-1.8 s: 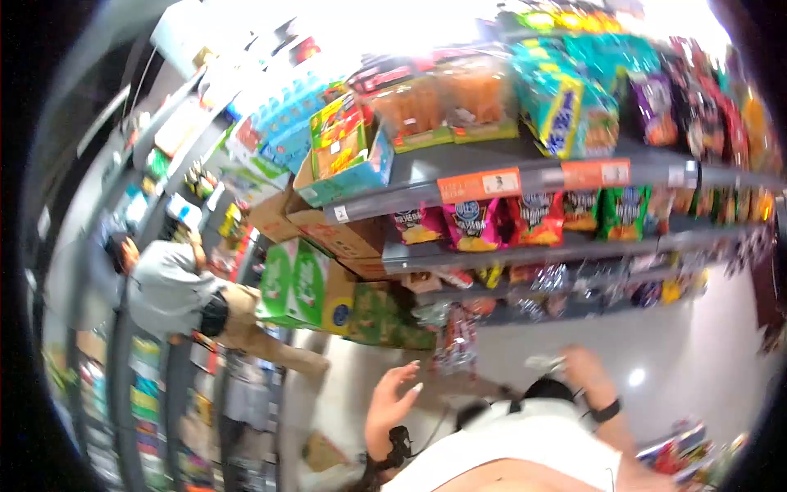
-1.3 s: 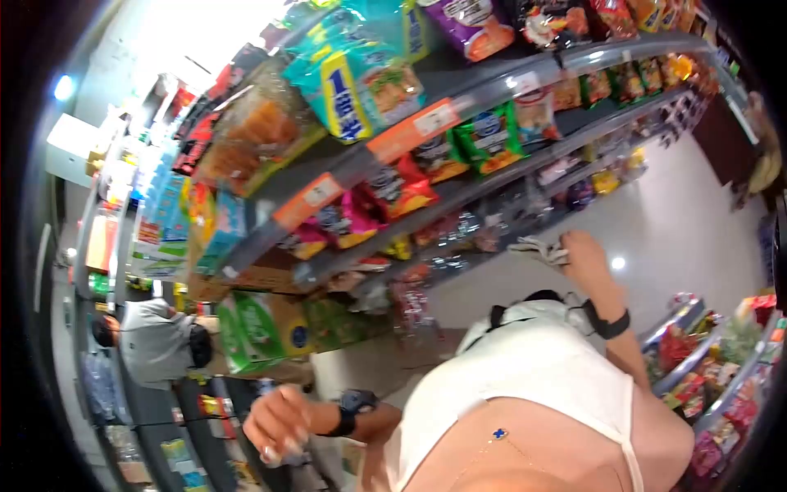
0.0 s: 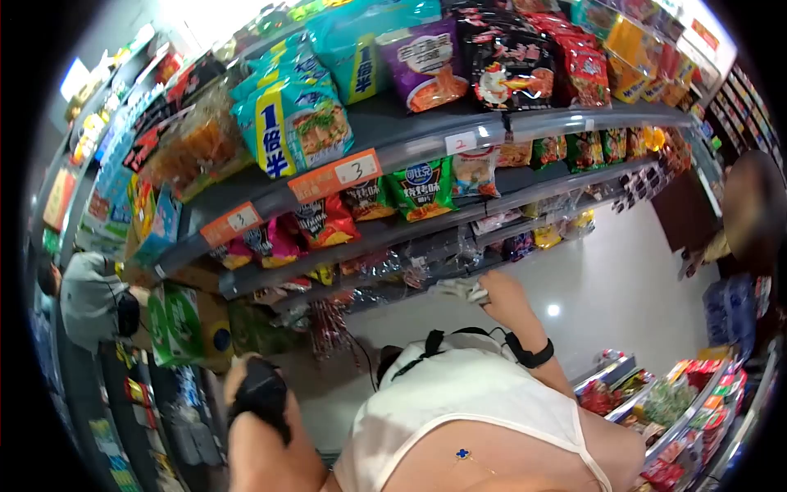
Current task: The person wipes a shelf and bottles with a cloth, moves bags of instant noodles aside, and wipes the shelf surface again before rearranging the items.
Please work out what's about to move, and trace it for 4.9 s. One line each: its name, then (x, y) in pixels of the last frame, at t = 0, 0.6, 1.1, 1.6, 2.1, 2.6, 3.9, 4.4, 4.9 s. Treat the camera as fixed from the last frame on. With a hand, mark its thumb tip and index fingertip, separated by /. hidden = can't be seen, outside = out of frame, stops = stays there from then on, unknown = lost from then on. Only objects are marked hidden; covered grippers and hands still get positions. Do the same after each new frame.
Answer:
white-grey cleaning cloth: hidden (494, 302) (506, 261) (540, 184) (674, 156) (687, 32) (666, 35) stops

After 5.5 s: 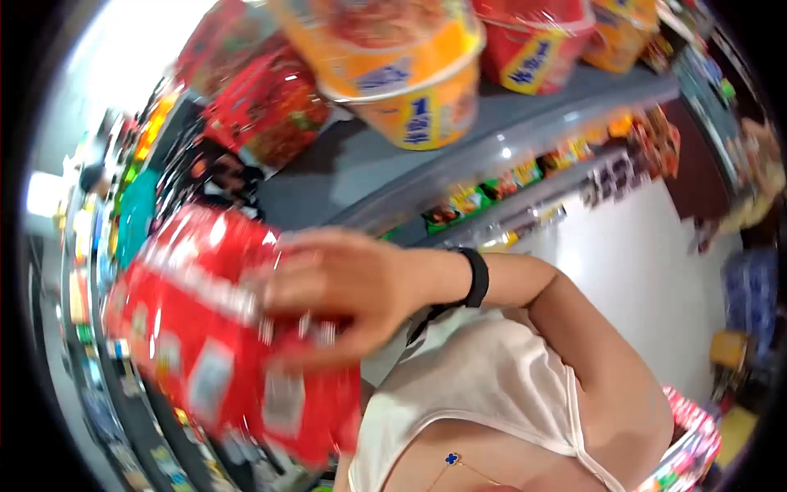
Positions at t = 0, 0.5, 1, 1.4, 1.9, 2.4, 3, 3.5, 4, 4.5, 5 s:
stack of red noodle packets: (234, 332) (346, 320) (369, 306) (381, 312) (416, 301) (383, 315) (330, 340) (216, 405) (146, 360) (144, 354) (145, 351)
right hand: (310, 351)/(281, 355) (402, 371)/(350, 304) (433, 340)/(392, 257) (436, 329)/(397, 260) (435, 297)/(420, 264) (395, 306)/(385, 282) (332, 334)/(329, 310) (221, 409)/(196, 388) (222, 392)/(210, 383) (261, 361)/(253, 352) (259, 372)/(252, 364)

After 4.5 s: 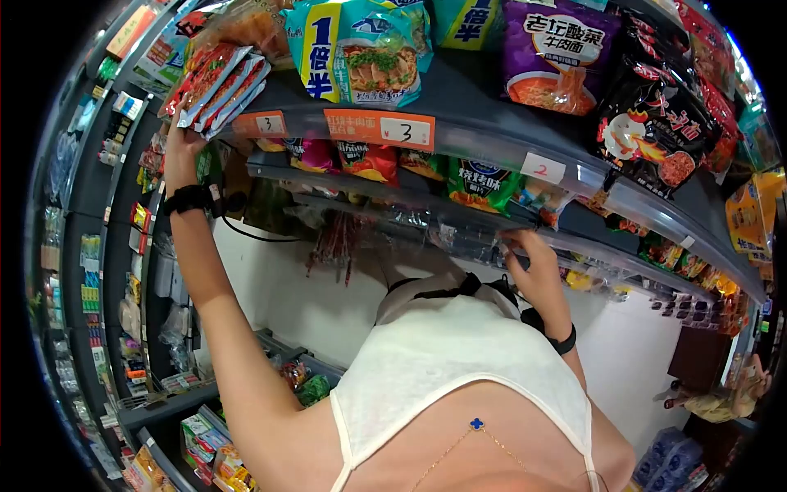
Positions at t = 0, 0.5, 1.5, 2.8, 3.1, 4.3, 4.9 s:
stack of black noodle packets: (654, 129) (654, 129) (654, 129) (661, 127) (680, 116) (190, 158) (266, 109)
left hand: (183, 98)/(195, 97) (185, 99)/(202, 101) (156, 144)/(131, 157) (657, 138)/(624, 91) (660, 145)/(631, 77) (247, 183)/(208, 151) (260, 114)/(266, 96)
right hand: (506, 254)/(505, 235) (485, 262)/(481, 246) (698, 223)/(722, 212) (694, 141)/(690, 125) (691, 164)/(700, 135) (320, 186)/(181, 60) (402, 168)/outside

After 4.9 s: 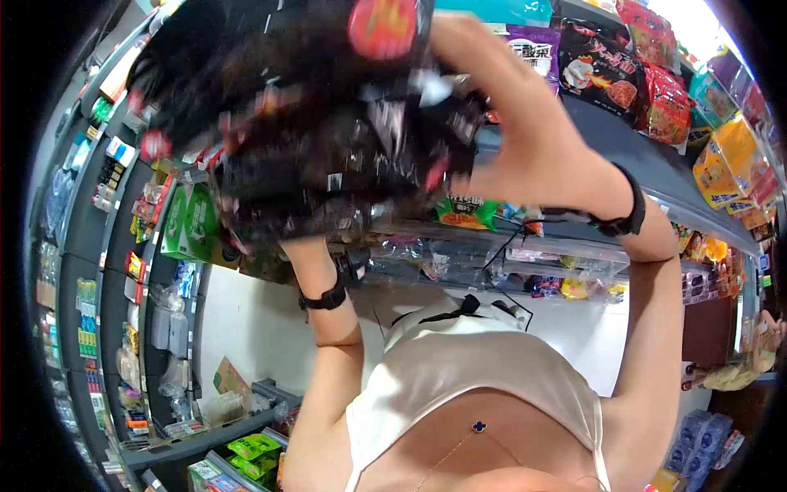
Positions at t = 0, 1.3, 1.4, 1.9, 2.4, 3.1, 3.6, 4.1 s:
stack of black noodle packets: (307, 117) outside outside outside (360, 7) (343, 17) stops
left hand: (290, 130)/(287, 121) outside outside (350, 33)/outside (349, 34)/outside (399, 161)/(304, 107) (402, 184)/(333, 136) (368, 194)/(303, 154)
right hand: (416, 145)/(392, 17) outside outside (372, 9)/outside outside (583, 58)/(581, 21) (584, 73)/(582, 28) (595, 67)/(597, 40)

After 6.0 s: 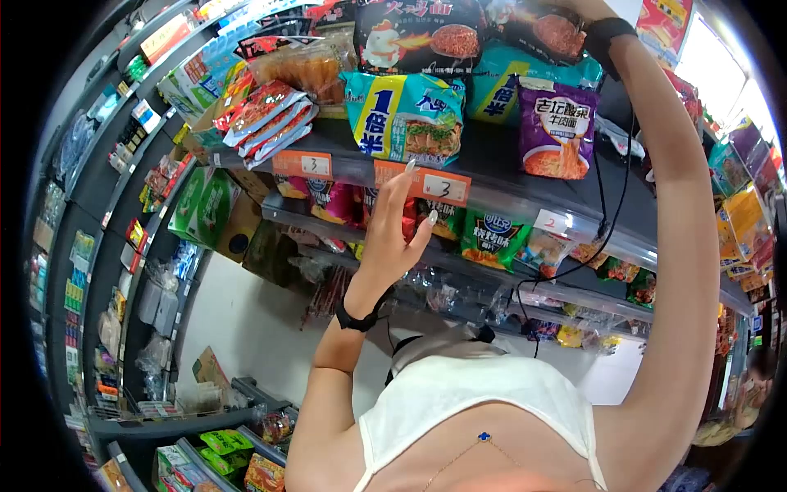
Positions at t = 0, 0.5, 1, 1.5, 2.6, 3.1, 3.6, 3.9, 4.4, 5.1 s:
small bunch of black noodle packets: (541, 30) (545, 38) (547, 54) hidden hidden hidden hidden hidden hidden (601, 78)
teal noodle packet with yellow stripe: (406, 118) (406, 118) (406, 118) (397, 117) (384, 103) (386, 100) (381, 110) (382, 109) (390, 101) (384, 102)
left hand: (427, 217)/(409, 170) (424, 218)/(414, 174) (456, 226)/(458, 177) (434, 162)/(414, 118) (432, 131)/(412, 81) (414, 105)/(400, 60) (405, 113)/(376, 74) (410, 108)/(388, 71) (418, 82)/(391, 46) (436, 117)/(396, 64)
right hand: outside outside (542, 49)/(535, 19) (582, 72)/(568, 38) (563, 184)/(538, 154) (536, 202)/(515, 178) (651, 326)/(633, 298) (734, 356)/(736, 323) (654, 359)/(640, 343) (519, 284)/(511, 283)

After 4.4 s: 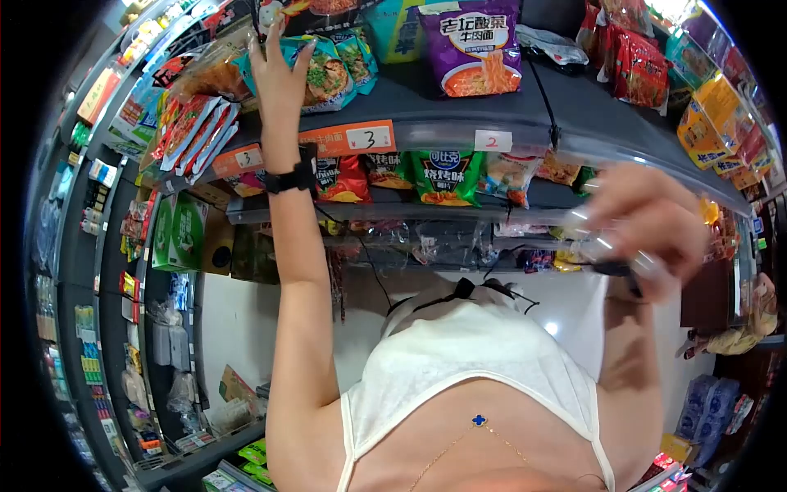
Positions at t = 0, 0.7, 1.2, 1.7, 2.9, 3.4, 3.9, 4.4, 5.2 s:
black spicy chicken noodle packet: hidden (306, 10) (306, 10) (306, 10) (310, 16) outside outside (417, 62) (403, 57)
teal noodle packet with yellow stripe: (301, 74) (293, 77) (288, 78) (278, 85) (279, 83) (293, 73) (291, 75) stops
left hand: (312, 46)/(276, 24) (343, 73)/(284, 39) (325, 75)/(282, 44) (337, 80)/(282, 46) (340, 83)/(295, 43) (343, 71)/(314, 28) (327, 85)/(281, 61) (392, 105)/(369, 69) (400, 131)/(386, 99)
right hand: (629, 271)/(603, 252) (470, 215)/(462, 216) (469, 233)/(462, 235) (480, 238)/(477, 233) outside outside outside (457, 57)/(477, 39) (578, 100)/(578, 84)

